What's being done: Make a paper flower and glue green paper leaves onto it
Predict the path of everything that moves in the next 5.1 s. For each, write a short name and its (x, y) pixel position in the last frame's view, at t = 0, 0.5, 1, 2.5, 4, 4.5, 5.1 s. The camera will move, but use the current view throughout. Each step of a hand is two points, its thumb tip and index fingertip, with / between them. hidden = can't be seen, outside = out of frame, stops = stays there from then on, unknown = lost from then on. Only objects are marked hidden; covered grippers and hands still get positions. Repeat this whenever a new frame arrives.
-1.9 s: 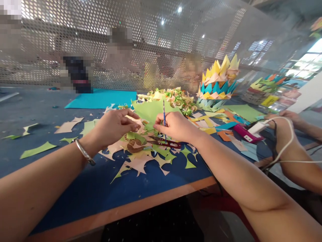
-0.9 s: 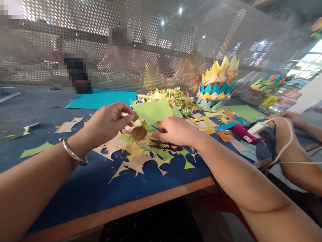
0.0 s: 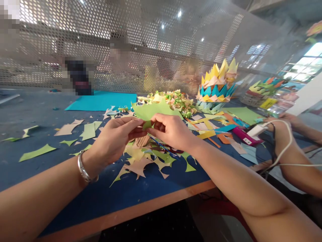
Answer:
small green paper flower: (147, 124) (148, 121) (150, 122) (146, 135) (151, 127) stops
left hand: (145, 121)/(146, 125) (146, 124)/(145, 122) (147, 126)/(146, 125) (146, 135)/(147, 133) (144, 129)/(146, 130) (145, 129)/(145, 131) (148, 131)/(146, 131)
right hand: (147, 132)/(151, 131) (145, 130)/(145, 124) (151, 125)/(146, 125) (149, 141)/(142, 137) (153, 131)/(153, 127) stops

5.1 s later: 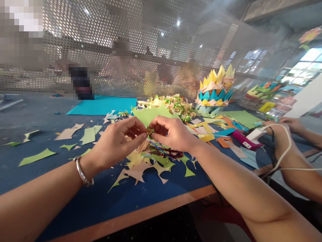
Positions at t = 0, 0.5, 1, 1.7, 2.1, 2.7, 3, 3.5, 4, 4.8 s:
right hand: (151, 137)/(152, 133) (151, 138)/(151, 134) (151, 138)/(150, 135) (151, 139)/(150, 136) (150, 139)/(149, 136) (147, 137)/(149, 136) (145, 137)/(150, 136) (146, 139)/(148, 137) stops

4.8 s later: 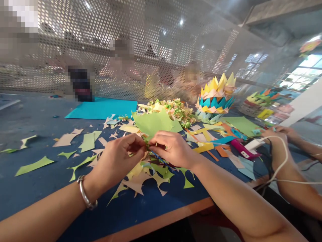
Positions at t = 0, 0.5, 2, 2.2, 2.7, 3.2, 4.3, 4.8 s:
small green paper flower: (148, 144) (149, 141) (139, 149) (136, 145) (135, 141) (138, 144) (142, 151) (142, 152)
blue hot glue gun: hidden hidden (163, 132) (163, 132) (175, 123) (166, 123) (163, 141) (165, 142)
left hand: (143, 149)/(145, 151) (143, 146)/(145, 149) (132, 152)/(133, 155) (131, 147)/(131, 150) (132, 144)/(128, 146) (138, 147)/(134, 146) (141, 155)/(138, 153) (141, 155)/(139, 153)
right hand: (148, 147)/(149, 150) (150, 145)/(150, 148) (166, 140)/(171, 143) (178, 146)/(183, 146) (185, 132)/(186, 132) (177, 145)/(178, 148) (171, 158)/(173, 163) (171, 160)/(172, 164)

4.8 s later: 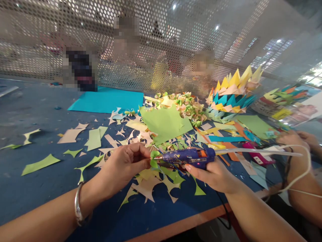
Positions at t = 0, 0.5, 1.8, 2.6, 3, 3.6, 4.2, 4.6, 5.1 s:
small green paper flower: (154, 159) (154, 159) (128, 128) (122, 124) (121, 124) (127, 128) (148, 144) (149, 146) (150, 147)
blue hot glue gun: (187, 158) (187, 159) (192, 150) hidden hidden hidden hidden (196, 154) hidden
tiny pale pink paper flower center: hidden hidden hidden hidden hidden (150, 134) (150, 142) stops
left hand: (154, 163)/(150, 160) (152, 164)/(150, 162) (128, 131)/(125, 132) (121, 127)/(118, 129) (121, 128)/(119, 129) (129, 134)/(125, 134) (149, 152)/(144, 152) (150, 152)/(144, 153) (152, 152)/(145, 155)
right hand: (186, 168)/(186, 173) (186, 168)/(184, 171) (193, 149)/(208, 160) (134, 143)/(133, 144) (134, 141)/(133, 144) (147, 136)/(149, 137) (150, 142)/(151, 143) (149, 144)/(151, 145) (154, 147)/(151, 142)

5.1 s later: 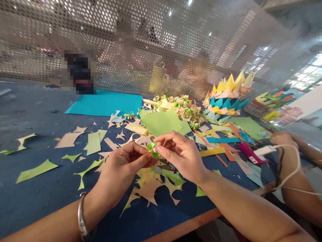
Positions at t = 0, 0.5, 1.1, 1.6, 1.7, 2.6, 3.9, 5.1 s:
right hand: (157, 149)/(154, 145) (160, 157)/(153, 150) (160, 156)/(155, 155) (159, 154)/(157, 154) (159, 154)/(157, 154) (159, 152)/(157, 148) (159, 154)/(158, 153) (162, 149)/(163, 151)

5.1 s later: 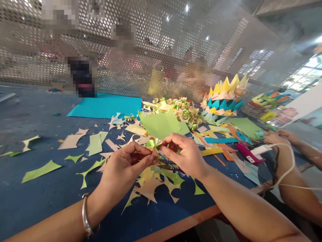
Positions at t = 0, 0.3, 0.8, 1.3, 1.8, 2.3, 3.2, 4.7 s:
small green paper flower: (153, 144) (179, 114) hidden hidden hidden hidden hidden hidden
large cut green paper sheet: (161, 124) (161, 124) (161, 124) (162, 128) (171, 123) (131, 126) (131, 128) hidden
brown cardboard circle: hidden hidden (151, 158) (151, 158) (151, 158) (151, 158) (151, 154) (151, 150)
left hand: (155, 155)/(149, 157) (154, 154)/(148, 159) (141, 143)/(138, 147) (138, 140)/(134, 143) (146, 145)/(144, 151) (138, 134)/(140, 127) (128, 128)/(139, 125) unknown
right hand: (161, 148)/(162, 150) (180, 114)/(181, 115) (184, 116)/(184, 117) (182, 125)/(184, 124) (187, 110)/(186, 110) (161, 138)/(162, 136) (146, 165)/(148, 151) (150, 158)/(151, 143)

